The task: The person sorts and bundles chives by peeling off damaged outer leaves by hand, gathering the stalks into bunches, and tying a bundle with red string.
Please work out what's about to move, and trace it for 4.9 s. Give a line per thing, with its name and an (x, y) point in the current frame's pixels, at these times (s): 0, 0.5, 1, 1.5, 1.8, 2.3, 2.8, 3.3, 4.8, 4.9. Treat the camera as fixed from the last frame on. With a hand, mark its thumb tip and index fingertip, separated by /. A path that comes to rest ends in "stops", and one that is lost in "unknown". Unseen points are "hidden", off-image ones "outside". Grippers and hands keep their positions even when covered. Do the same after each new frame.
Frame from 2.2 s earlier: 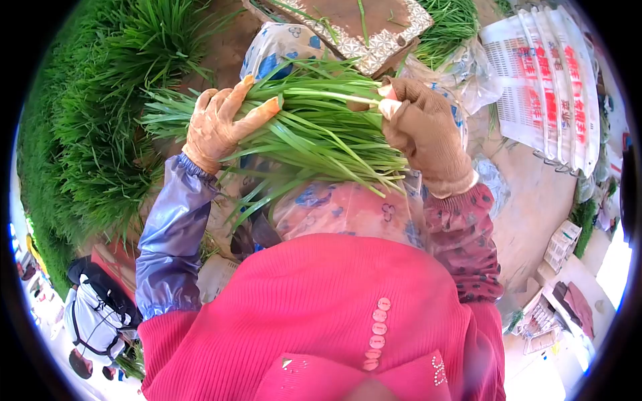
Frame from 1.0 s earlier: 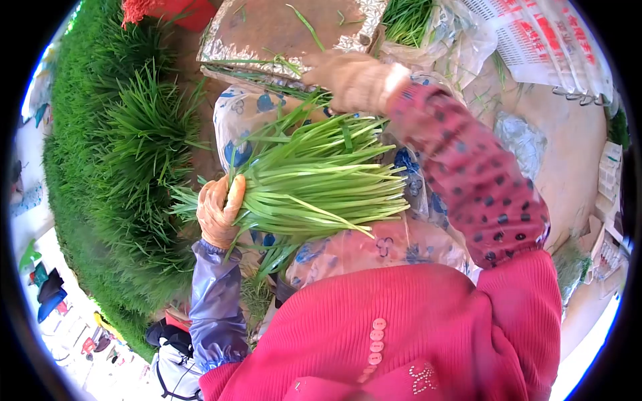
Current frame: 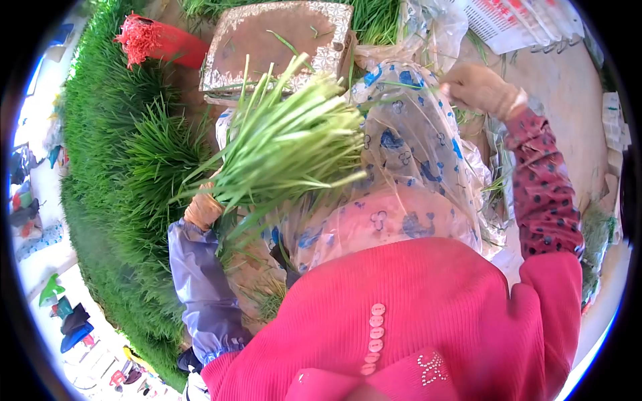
bunch of trimmed chives: (281, 145) (270, 130) (269, 134) (257, 133) (247, 125) (252, 125) (252, 126) (247, 125) (245, 119) (243, 118)
left hand: (233, 195)/(232, 169) (241, 211)/(249, 175) (239, 210)/(244, 176) (231, 209)/(235, 192) (231, 206)/(236, 194) (236, 202)/(240, 188) (238, 204)/(240, 189) (237, 201)/(238, 184) (250, 197)/(247, 170) (248, 200)/(246, 173)
right hand: (449, 89)/(454, 97) (368, 83)/(362, 66) (307, 84)/(301, 86) (450, 41)/(443, 43) (340, 119)/(360, 105) (332, 110)/(328, 110) (442, 67)/(440, 63) (365, 125)/(365, 113) (334, 141)/(336, 128) (310, 152)/(319, 145)

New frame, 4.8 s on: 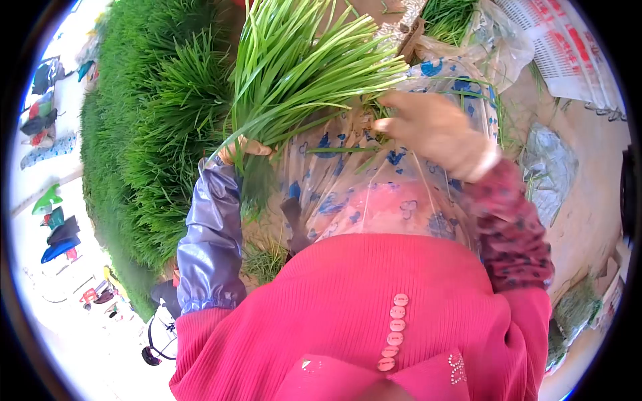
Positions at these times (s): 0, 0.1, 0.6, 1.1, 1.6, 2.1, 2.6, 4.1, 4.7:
bunch of trimmed chives: (296, 70) (294, 68) (295, 77) (291, 73) (318, 88) (384, 114) (387, 151) (374, 136) (373, 132)
left hand: (277, 149)/(283, 121) (275, 152)/(281, 125) (265, 154)/(265, 123) (265, 152)/(268, 135) (286, 155)/(272, 122) (307, 177)/(336, 151) (265, 71)/(276, 54) (323, 141)/(338, 117) (332, 146)/(343, 126)
right hand: (390, 120)/(394, 108) (359, 122)/(370, 119) (374, 54)/(380, 56) (418, 116)/(414, 122) (369, 69)/(353, 65) (399, 46)/(375, 41) (406, 43)/(372, 40) (461, 175)/(457, 149) (491, 185)/(502, 133)

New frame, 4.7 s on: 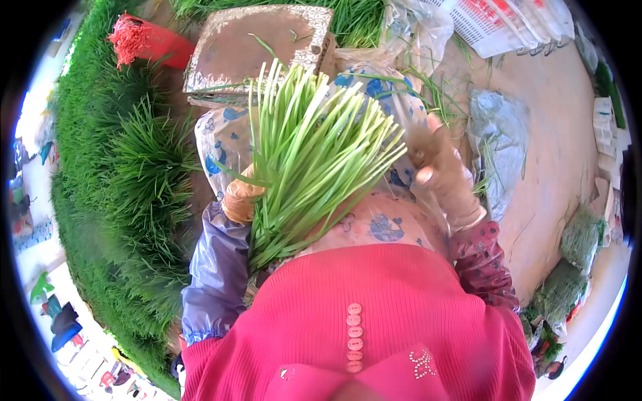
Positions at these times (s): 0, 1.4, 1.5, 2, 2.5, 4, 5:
bunch of trimmed chives: (306, 160) (285, 172) (286, 176) (285, 182) (231, 162) (109, 48) (203, 28)
left hand: (272, 184)/(278, 163) (288, 192)/(285, 109) (304, 161)/(291, 103) (293, 141)/(282, 99) (71, 134)/(73, 115) unknown
right hand: (418, 174)/(424, 119) (303, 139)/(288, 106) (296, 141)/(284, 104) (299, 124)/(296, 113) (483, 48)/(467, 33) (434, 101)/(422, 87) unknown

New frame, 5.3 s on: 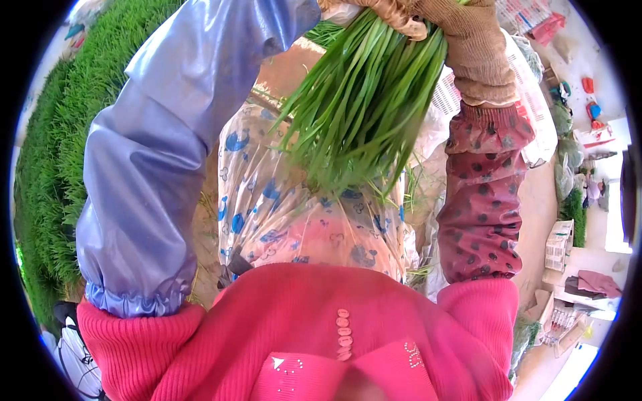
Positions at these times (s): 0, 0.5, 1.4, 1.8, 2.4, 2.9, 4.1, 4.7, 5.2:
bunch of trimmed chives: (366, 90) (430, 42) (352, 154) (345, 138) (401, 12) (416, 120) (396, 148) (361, 122) (432, 169)
red tying string: hidden hidden hidden hidden hidden hidden (183, 136) (232, 108) (263, 93)
left hand: (407, 39)/(426, 16) (318, 40)/outside (333, 75)/(364, 79) (362, 60)/(374, 53) (423, 4)/outside (240, 13)/(247, 21) (189, 74)/(189, 73) (299, 57)/(301, 57) (261, 63)/(269, 55)
right hand: outside outside (351, 44)/(338, 9) (357, 2)/outside (355, 75)/(391, 36) (408, 113)/(409, 84) (387, 133)/(393, 119) (354, 106)/(345, 91) (435, 147)/(433, 125)

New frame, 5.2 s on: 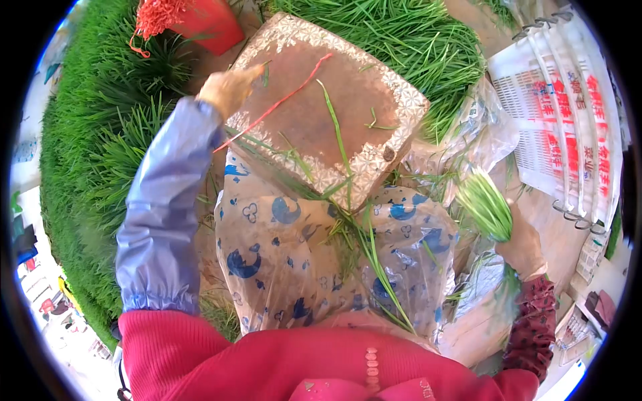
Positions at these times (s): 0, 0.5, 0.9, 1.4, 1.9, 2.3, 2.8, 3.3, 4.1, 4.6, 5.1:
bunch of trimmed chives: (492, 236) (291, 94) (314, 106) (499, 134) stops
clear printed plastic sheet: (481, 130) (481, 130) (481, 130) (481, 130) (481, 130) (486, 137) (498, 136) (497, 135) (499, 140) (509, 141) (509, 141)
left hand: (247, 89)/(257, 70) (236, 308)/(237, 290) (272, 301)/(267, 291) (207, 240)/(208, 228) (380, 33)/(387, 31) (449, 121)/(450, 109) (434, 139)/(437, 103) (433, 107)/(435, 88) (426, 127)/(415, 92) (426, 133)/(419, 118) (458, 105)/(439, 93)
right hand: (502, 239)/(511, 200) (287, 109)/(284, 61) (306, 120)/(293, 73) (507, 193)/(516, 173) (456, 151)/(451, 141) (447, 147)/(444, 146) (459, 147)/(456, 147) (461, 146)/(458, 141) (460, 122)/(455, 122) (440, 109)/(453, 118) (449, 117)/(456, 113)

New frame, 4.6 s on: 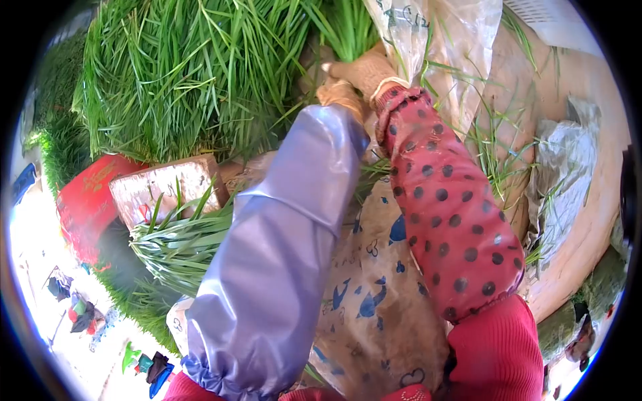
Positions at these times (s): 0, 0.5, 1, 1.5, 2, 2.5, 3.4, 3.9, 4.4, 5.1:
handful of leafy chives: (346, 35) (353, 43) (319, 6) (335, 9) (297, 2) (455, 103) (470, 105) (475, 120) (474, 118) (608, 230)
left hand: (356, 99)/(335, 86) (337, 42)/(309, 46) (320, 8)/(330, 10) (342, 39)/(352, 32) (288, 81)/(324, 66) (403, 135)/(408, 85) (420, 132)/(431, 98) (355, 49)/(342, 14) (297, 38)/(296, 35) unknown
right hand: (325, 71)/(369, 50) (349, 65)/(363, 42) (305, 59)/(337, 23) (334, 96)/(373, 36) (333, 104)/(417, 21) (463, 127)/(449, 90) (437, 105)/(440, 96) (442, 112)/(445, 96) (445, 114)/(448, 93) (577, 196)/(592, 144)

